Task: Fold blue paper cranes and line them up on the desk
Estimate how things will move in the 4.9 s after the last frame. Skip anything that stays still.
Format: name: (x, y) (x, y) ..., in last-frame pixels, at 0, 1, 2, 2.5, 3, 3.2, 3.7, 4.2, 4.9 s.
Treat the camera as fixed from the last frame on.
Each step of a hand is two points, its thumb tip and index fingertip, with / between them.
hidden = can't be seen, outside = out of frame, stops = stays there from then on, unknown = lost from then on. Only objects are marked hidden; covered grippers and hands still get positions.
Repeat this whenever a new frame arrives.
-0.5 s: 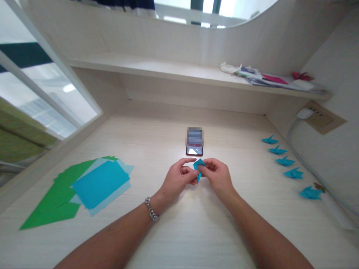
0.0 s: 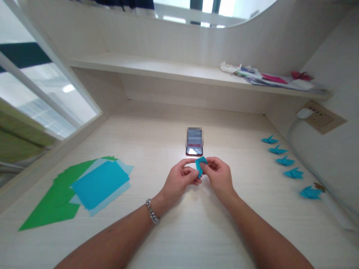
partly folded blue paper crane: (200, 166) (202, 164) (204, 162) (201, 165) (198, 170) (196, 172) (196, 174) (195, 173) (202, 171)
left hand: (201, 173)/(198, 163) (203, 178)/(200, 165) (204, 181)/(203, 181) (204, 178)/(203, 183) (196, 168)/(195, 163) (195, 169)/(195, 168) (194, 170)/(193, 168) (196, 169)/(195, 163) (200, 173)/(200, 180)
right hand: (201, 164)/(202, 163) (204, 162)/(205, 161) (207, 160)/(208, 159) (202, 164)/(204, 162) (198, 168)/(199, 166) (198, 171)/(198, 168) (203, 169)/(198, 169) (198, 171)/(199, 168) (199, 168)/(199, 169)

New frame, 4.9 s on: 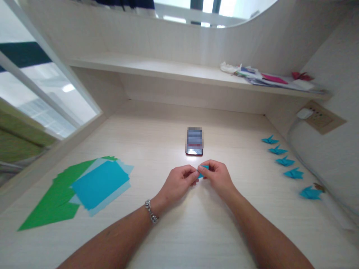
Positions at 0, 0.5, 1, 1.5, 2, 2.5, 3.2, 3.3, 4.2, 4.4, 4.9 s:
partly folded blue paper crane: (203, 171) (201, 171) (201, 166) (200, 168) (199, 171) (197, 166) (194, 164) (194, 164) (193, 164) (194, 163) (196, 165)
left hand: (200, 173)/(200, 180) (198, 173)/(197, 180) (196, 168)/(197, 173) (195, 171)/(193, 179) (194, 166)/(193, 173) (196, 167)/(195, 162) (195, 167)/(193, 167) (195, 166)/(193, 166) (194, 167)/(193, 166) (193, 166)/(192, 163) (194, 166)/(195, 163)

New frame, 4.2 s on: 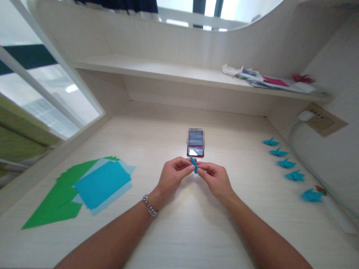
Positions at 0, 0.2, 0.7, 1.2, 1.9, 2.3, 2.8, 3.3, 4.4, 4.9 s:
partly folded blue paper crane: (195, 165) (195, 164) (197, 166) (197, 164) (196, 165) (195, 167) (194, 170) (194, 171) (196, 176) (193, 174)
left hand: (195, 168)/(194, 167) (194, 167)/(193, 164) (195, 167)/(196, 164) (195, 168)/(196, 165) (194, 167)/(195, 164) (195, 168)/(194, 165) (195, 166)/(194, 166) (196, 167)/(195, 164) (198, 171)/(194, 167) (194, 167)/(190, 160)
right hand: (198, 171)/(195, 167) (198, 169)/(196, 166) (198, 170)/(196, 168) (199, 169)/(196, 166) (198, 170)/(195, 167) (197, 171)/(197, 168) (196, 167)/(195, 168) (196, 167)/(196, 166) (198, 166)/(202, 165) (193, 170)/(194, 172)

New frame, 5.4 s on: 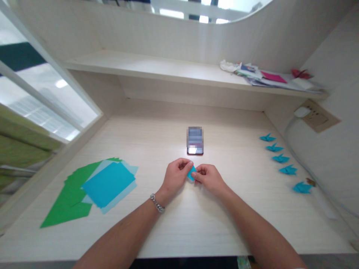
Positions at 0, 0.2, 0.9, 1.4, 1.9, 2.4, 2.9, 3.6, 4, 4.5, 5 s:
partly folded blue paper crane: (192, 173) (193, 172) (193, 170) (198, 174) (197, 175) (198, 174) (197, 173) (196, 172) (198, 172) (196, 170) (196, 167)
left hand: (193, 164)/(193, 166) (195, 164)/(195, 166) (194, 165)/(194, 168) (199, 173)/(198, 174) (200, 176)/(199, 178) (199, 174)/(198, 180) (198, 173)/(197, 179) (197, 171)/(197, 177) (200, 178)/(199, 178) (199, 174)/(196, 171) (196, 169)/(194, 165)
right hand: (191, 175)/(193, 176) (193, 172)/(195, 174) (193, 170)/(195, 177) (197, 164)/(198, 168) (197, 163)/(197, 168) (207, 147)/(202, 146) (202, 138)/(201, 139) (200, 152)/(196, 154) (195, 164)/(195, 167) stops

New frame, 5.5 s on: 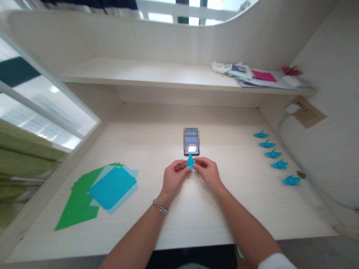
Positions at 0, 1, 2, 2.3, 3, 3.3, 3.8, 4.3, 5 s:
partly folded blue paper crane: (191, 163) (191, 170) (186, 167) (185, 167) (190, 165) (191, 165) (192, 166) (192, 169) (190, 170)
left hand: (191, 168)/(188, 163) (191, 170)/(185, 165) (187, 166)/(180, 160) (185, 165)/(178, 159) (190, 167)/(187, 161) (190, 168)/(187, 163) (191, 170)/(188, 165) (190, 171)/(191, 169) (191, 170)/(185, 165)
right hand: (193, 165)/(193, 161) (191, 168)/(196, 165) (188, 180)/(189, 167) (193, 170)/(192, 164) (193, 166)/(188, 166) (193, 166)/(193, 159) (193, 168)/(196, 165) (194, 170)/(195, 166) (192, 169)/(197, 163)

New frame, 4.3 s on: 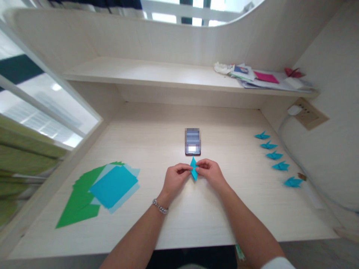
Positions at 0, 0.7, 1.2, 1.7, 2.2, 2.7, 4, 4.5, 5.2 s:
left hand: (192, 171)/(192, 169) (192, 170)/(186, 165) (192, 168)/(187, 160) (189, 165)/(185, 159) (189, 163)/(188, 160) (190, 166)/(188, 163) (192, 169)/(192, 165) (192, 170)/(192, 167) (192, 172)/(192, 170)
right hand: (195, 170)/(197, 166) (193, 169)/(198, 163) (191, 175)/(194, 165) (190, 177)/(190, 173) (192, 169)/(194, 172) (195, 170)/(194, 166) (195, 168)/(194, 165) (194, 169)/(193, 166) (194, 172)/(193, 169)

